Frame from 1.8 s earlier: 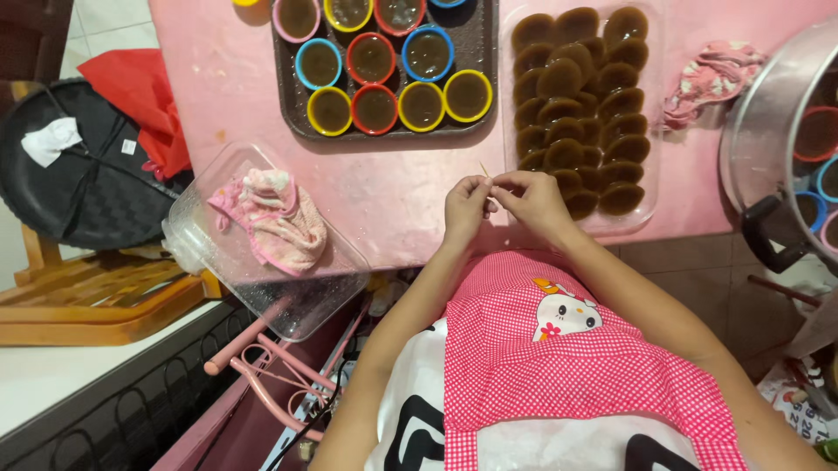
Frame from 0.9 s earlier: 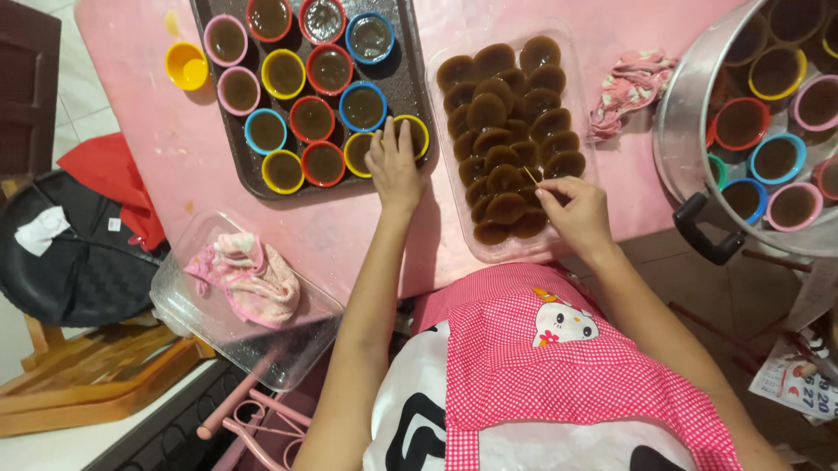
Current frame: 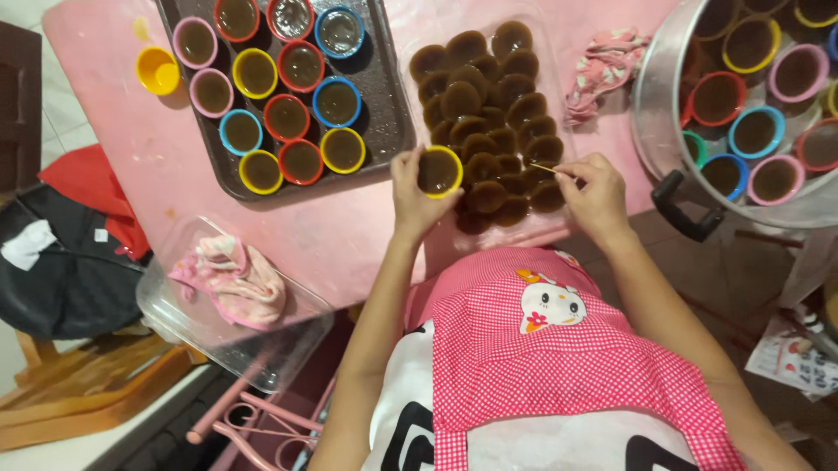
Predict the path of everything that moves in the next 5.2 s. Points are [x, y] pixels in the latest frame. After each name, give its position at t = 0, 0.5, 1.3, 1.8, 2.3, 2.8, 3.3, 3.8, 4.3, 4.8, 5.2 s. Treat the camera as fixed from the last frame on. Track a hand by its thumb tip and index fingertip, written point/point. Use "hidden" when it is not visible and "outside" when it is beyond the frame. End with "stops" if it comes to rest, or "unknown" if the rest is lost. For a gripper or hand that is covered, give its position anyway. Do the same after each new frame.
wooden toothpick: [543, 167] [529, 176] [498, 138] [491, 133] [471, 108] [480, 89] [468, 73] [476, 58] [480, 66] [496, 97] [513, 145]
yellow mold cup: [437, 171] [492, 200] [471, 161] [467, 152] [458, 118] [454, 99] [444, 77] [433, 59] [417, 84] [410, 154] [406, 215]
round brown rice cake: [437, 171] [488, 196] [467, 158] [465, 149] [457, 119] [454, 106] [447, 84] [450, 62] stops
left hand: [462, 194]/[421, 146] [516, 215]/[455, 171] [493, 173]/[426, 135] [492, 164]/[422, 124] [483, 137]/[411, 90] [481, 121]/[412, 71] [466, 107]/[402, 53] [458, 90]/[401, 31] [444, 107]/[374, 64] [433, 167]/[374, 140] [428, 212]/[374, 197]
right hand: [560, 174]/[557, 168] [544, 180]/[541, 173] [511, 140]/[507, 135] [503, 134]/[498, 131] [488, 105]/[484, 100] [486, 88]/[487, 86] [478, 72]/[475, 75] [484, 56]/[484, 56] [491, 64]/[491, 64] [510, 96]/[510, 92] [529, 147]/[526, 142]

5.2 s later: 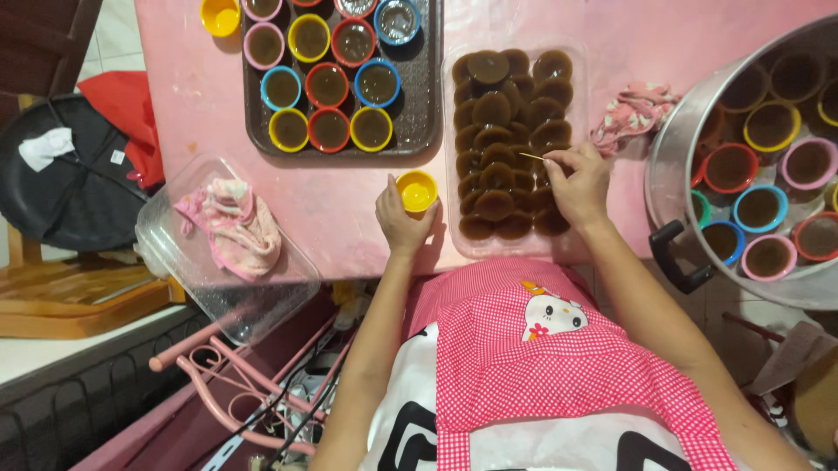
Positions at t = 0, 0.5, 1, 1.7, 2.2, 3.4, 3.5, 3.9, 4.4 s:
wooden toothpick: [532, 156] [489, 188] [472, 184] [457, 173] [432, 183] [437, 211] [435, 212] [435, 206] [433, 199]
yellow mold cup: [416, 192] [408, 210] [395, 199] stops
yellow mold cup: [371, 128] [371, 128] [371, 128] [371, 129] [401, 178] [424, 206] [422, 207] [424, 213] [426, 215]
round brown rice cake: [371, 128] [371, 128] [371, 128] [371, 129] [401, 178] [424, 206] [422, 207] [424, 213] [424, 215]
left hand: [437, 203]/[390, 174] [436, 213]/[386, 182] [398, 151]/[353, 118] [391, 144]/[346, 102] [426, 197]/[370, 146] [446, 220]/[390, 179] [445, 221]/[388, 180] [446, 230]/[392, 185] [445, 228]/[402, 189]
right hand: [547, 161]/[545, 155] [501, 197]/[500, 190] [483, 192]/[482, 187] [467, 179]/[466, 175] [443, 187]/[441, 181] [451, 213]/[450, 208] [450, 213]/[449, 209] [448, 212]/[434, 209] [437, 225]/[440, 217]

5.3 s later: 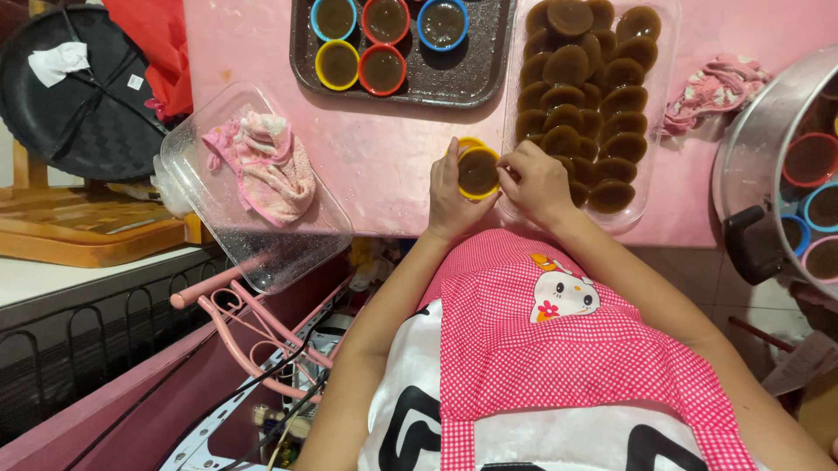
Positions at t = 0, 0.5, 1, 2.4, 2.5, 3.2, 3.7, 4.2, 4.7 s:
wooden toothpick: [489, 156] [485, 158] [486, 157] [488, 174] [489, 174] [491, 181] [497, 152] [483, 141] [485, 145]
yellow mold cup: [478, 173] [478, 171] [476, 171] [475, 169] [476, 169] [473, 165] [446, 172] [458, 175] [458, 174]
round brown rice cake: [478, 173] [476, 171] [474, 171] [475, 169] [476, 169] [473, 165] [446, 172] [458, 175] [458, 174]
left hand: [499, 191]/[453, 140] [492, 184]/[460, 140] [490, 183]/[459, 139] [495, 185]/[451, 140] [496, 185]/[449, 139] [494, 184]/[447, 138] [469, 186]/[417, 146] [479, 192]/[433, 144] [478, 192]/[433, 144]
right hand: [498, 170]/[500, 166] [484, 185]/[485, 180] [482, 186]/[483, 180] [506, 173]/[503, 171] [507, 174]/[504, 173] [512, 179]/[507, 174] [508, 158]/[508, 153] [492, 147]/[491, 144] [494, 152]/[494, 151]

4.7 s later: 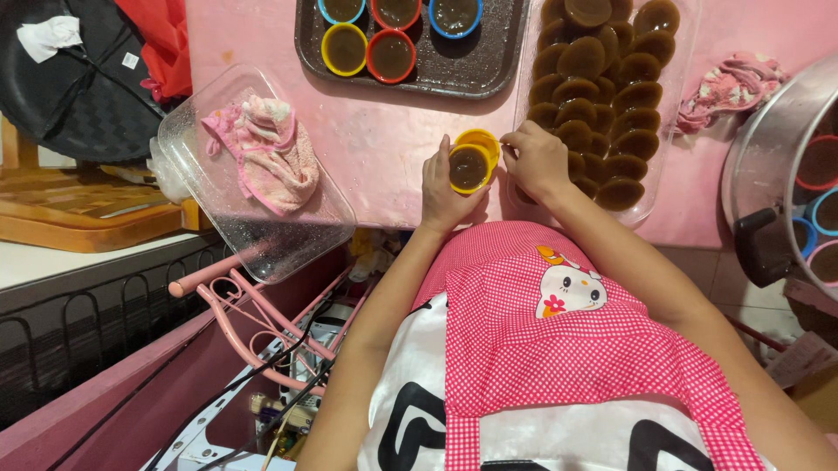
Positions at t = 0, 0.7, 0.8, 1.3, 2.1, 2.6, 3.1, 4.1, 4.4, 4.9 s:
wooden toothpick: [496, 139] [490, 137] [490, 137] [502, 138] [531, 153] [552, 164] [614, 174] hidden hidden [639, 178]
yellow mold cup: [469, 167] [467, 168] [467, 168] [467, 168] [473, 168] [519, 166] [592, 167] [617, 173] [608, 171] [591, 173]
round brown rice cake: [469, 167] [467, 168] [467, 168] [467, 168] [473, 168] [521, 166] [598, 167] [624, 174] [616, 172] [613, 168]
left hand: [488, 186]/[444, 136] [487, 187]/[444, 137] [487, 187]/[444, 136] [486, 187]/[443, 138] [493, 187]/[451, 136] [542, 187]/[508, 128] [613, 192]/[599, 124] [642, 203]/[628, 129] [628, 199]/[628, 127] [593, 195]/[643, 126]
right hand: [504, 146]/[505, 145] [498, 142]/[499, 141] [499, 143]/[500, 144] [510, 139]/[513, 141] [526, 159]/[527, 155] [563, 172]/[563, 168] [624, 181]/[621, 175] [652, 171]/[656, 173] [636, 177]/[633, 171] [642, 181]/[643, 177]

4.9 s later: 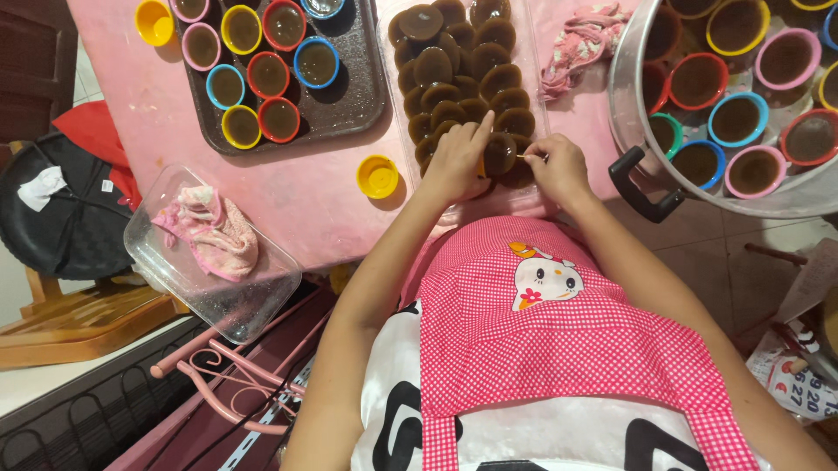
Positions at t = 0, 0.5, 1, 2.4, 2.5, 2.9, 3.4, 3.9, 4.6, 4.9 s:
wooden toothpick: [524, 156] [523, 160] [488, 159] [322, 125] [324, 123] [346, 121] [434, 135] [497, 132] [513, 130] [512, 133]
yellow mold cup: [482, 165] [396, 173] [379, 179] stops
red mold cup: [279, 120] [279, 120] [279, 120] [278, 118] [280, 118] [320, 128] [410, 148] [473, 143] [469, 133] [461, 136]
round brown rice cake: [279, 120] [279, 120] [279, 120] [278, 117] [280, 117] [318, 128] [408, 148] [472, 143] [487, 131] [482, 121]
left hand: [484, 185]/[491, 113] [425, 187]/[367, 147] [404, 191]/[343, 168] [295, 130]/[244, 98] [296, 130]/[247, 98] [337, 137]/[288, 101] [435, 164]/[377, 115] [498, 165]/[443, 103] [475, 163]/[461, 83] [468, 165]/[449, 83]
right hand: [527, 157]/[527, 154] [533, 169]/[534, 164] [499, 165]/[498, 162] [332, 129]/[335, 127] [334, 128]/[337, 126] [357, 126]/[358, 123] [442, 138]/[443, 135] [504, 134]/[504, 130] [520, 127]/[519, 126] [521, 132]/[521, 132]

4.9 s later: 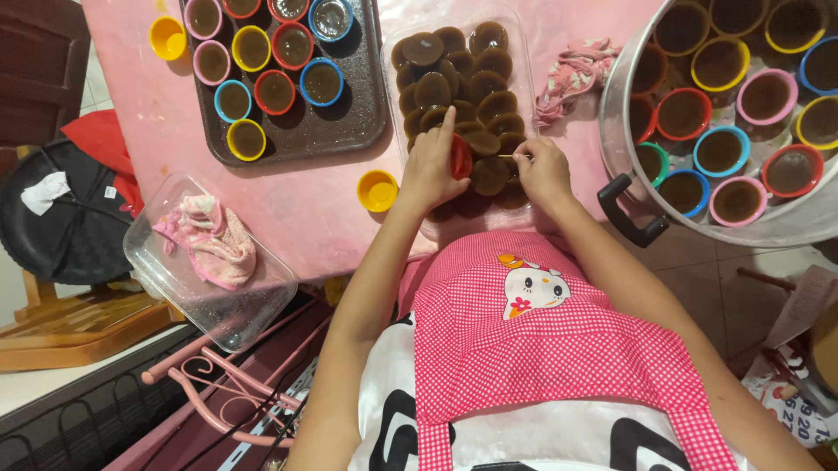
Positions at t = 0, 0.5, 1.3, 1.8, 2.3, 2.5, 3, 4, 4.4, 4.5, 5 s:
wooden toothpick: [508, 156] [508, 159] [503, 151] [511, 144] [509, 150] [508, 156] [483, 131] [489, 69] [505, 130] [511, 151] [507, 175]
red mold cup: [460, 157] [412, 169] [412, 174] [410, 178] [413, 178] [414, 177] [416, 173] [418, 159] [428, 171] [432, 174] [437, 180]
round brown rice cake: [481, 141] [481, 141] [481, 141] [481, 141] [481, 141] [481, 141] [475, 146] [467, 88] stops
left hand: [465, 184]/[449, 107] [438, 188]/[381, 129] [441, 191]/[383, 136] [440, 194]/[381, 142] [441, 195]/[385, 142] [441, 195]/[386, 141] [442, 193]/[389, 138] [445, 177]/[391, 126] [454, 192]/[405, 136] [456, 194]/[409, 138] [460, 201]/[419, 146]
right hand: [517, 154]/[517, 155] [513, 158]/[515, 158] [510, 150]/[510, 150] [523, 144]/[525, 143] [519, 150]/[518, 150] [519, 154]/[518, 153] [489, 131]/[485, 130] [498, 65]/[498, 70] [512, 125]/[514, 122] [516, 151]/[517, 150] [512, 171]/[512, 171]

